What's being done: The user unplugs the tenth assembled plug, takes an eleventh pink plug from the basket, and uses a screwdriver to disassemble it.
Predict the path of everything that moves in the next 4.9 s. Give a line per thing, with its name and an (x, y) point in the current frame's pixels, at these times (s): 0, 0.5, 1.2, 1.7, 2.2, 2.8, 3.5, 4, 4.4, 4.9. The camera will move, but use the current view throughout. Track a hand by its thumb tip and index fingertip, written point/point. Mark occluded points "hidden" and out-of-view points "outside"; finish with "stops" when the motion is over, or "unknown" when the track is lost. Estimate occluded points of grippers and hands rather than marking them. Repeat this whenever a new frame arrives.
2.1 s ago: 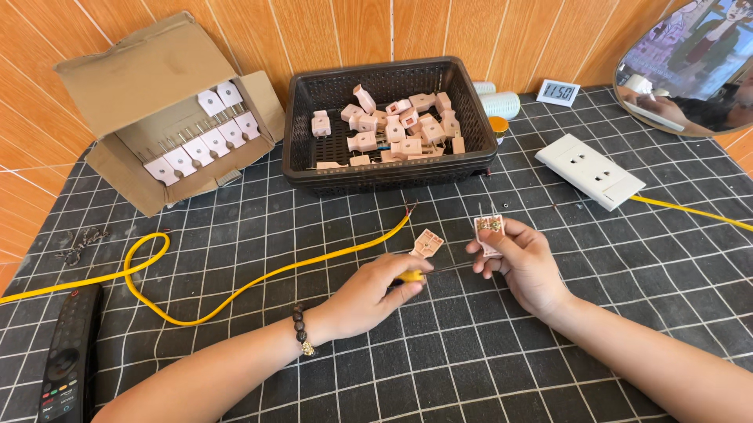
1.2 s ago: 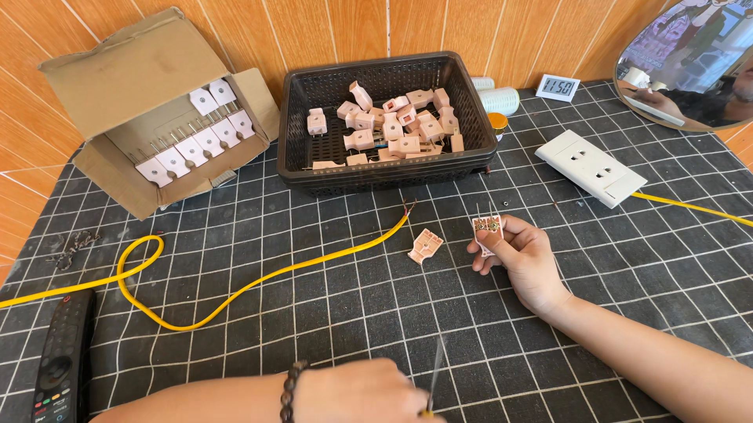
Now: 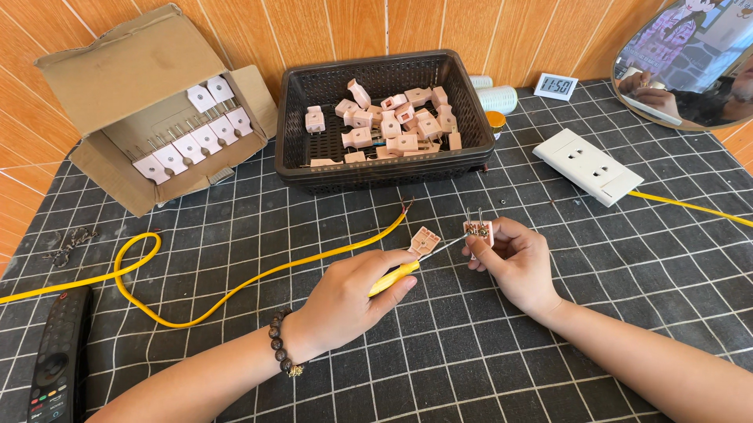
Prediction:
yellow-handled screwdriver: (414, 266) (418, 270) (414, 272) (410, 273) (426, 290) (426, 308) stops
pink plug body with prongs: (479, 234) (468, 244) (465, 247) (465, 248) (496, 219) (486, 230) (476, 254) (460, 271) stops
small metal plug prong: hidden (457, 237) (445, 274) (445, 274) (445, 274) (453, 269) (467, 263) hidden hidden hidden
left hand: (411, 285)/(415, 258) (419, 294)/(411, 274) (408, 285)/(412, 278) (410, 288)/(414, 273) (417, 294)/(422, 283) (438, 272)/(448, 274) (461, 261)/(469, 258) (456, 253)/(465, 253) (455, 262)/(461, 261) (449, 260)/(453, 259)
right hand: (470, 240)/(471, 242) (459, 254)/(463, 257) (457, 254)/(463, 261) (457, 255)/(463, 262) (486, 217)/(483, 228) (482, 221)/(471, 228) (463, 247)/(460, 265) (450, 282)/(454, 286) (449, 284)/(449, 285) (449, 277)/(452, 289)

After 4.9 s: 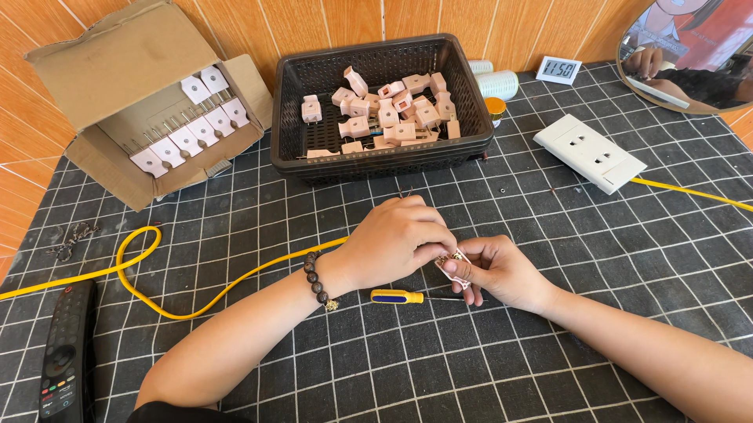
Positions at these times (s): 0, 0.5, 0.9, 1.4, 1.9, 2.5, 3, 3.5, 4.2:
pink plug body with prongs: (455, 266) (455, 263) (469, 241) (474, 235) (477, 230) (486, 229) (479, 227) (471, 229) (464, 229)
pink plug cover half: (417, 234) (417, 234) (417, 234) (420, 237) (411, 253) (443, 221) (464, 230) (462, 231) (456, 230)
left hand: (444, 250)/(448, 250) (446, 245)/(453, 245) (419, 228)/(432, 218) (414, 245)/(431, 227) (419, 277)/(430, 225) (436, 240)/(448, 204) (454, 249)/(466, 212) (451, 251)/(463, 217) (448, 250)/(457, 214)
right hand: (445, 267)/(448, 279) (446, 263)/(447, 275) (462, 232)/(452, 245) (469, 221)/(460, 237) (476, 214)/(458, 226) (487, 213)/(465, 217) (481, 209)/(457, 223) (462, 231)/(448, 219) (474, 226)/(444, 217)

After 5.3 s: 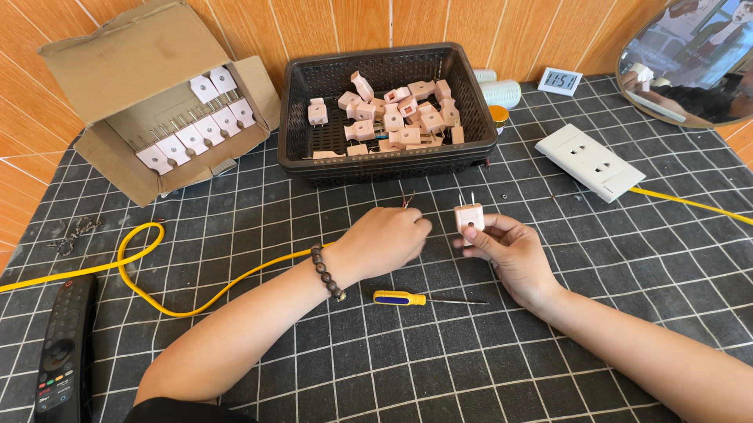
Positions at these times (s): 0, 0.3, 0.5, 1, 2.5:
pink plug body with prongs: (469, 220) (464, 222) (464, 227) (459, 222) (465, 245)
pink plug cover half: (469, 224) (461, 226) (458, 228) (450, 221) (469, 248)
left hand: (420, 240)/(417, 240) (451, 241)/(455, 237) (450, 242)/(452, 237) (455, 233)/(455, 210) (463, 253)/(467, 227)
right hand: (464, 227)/(460, 224) (452, 240)/(451, 224) (451, 247)/(450, 228) (459, 247)/(455, 221) (472, 236)/(456, 241)

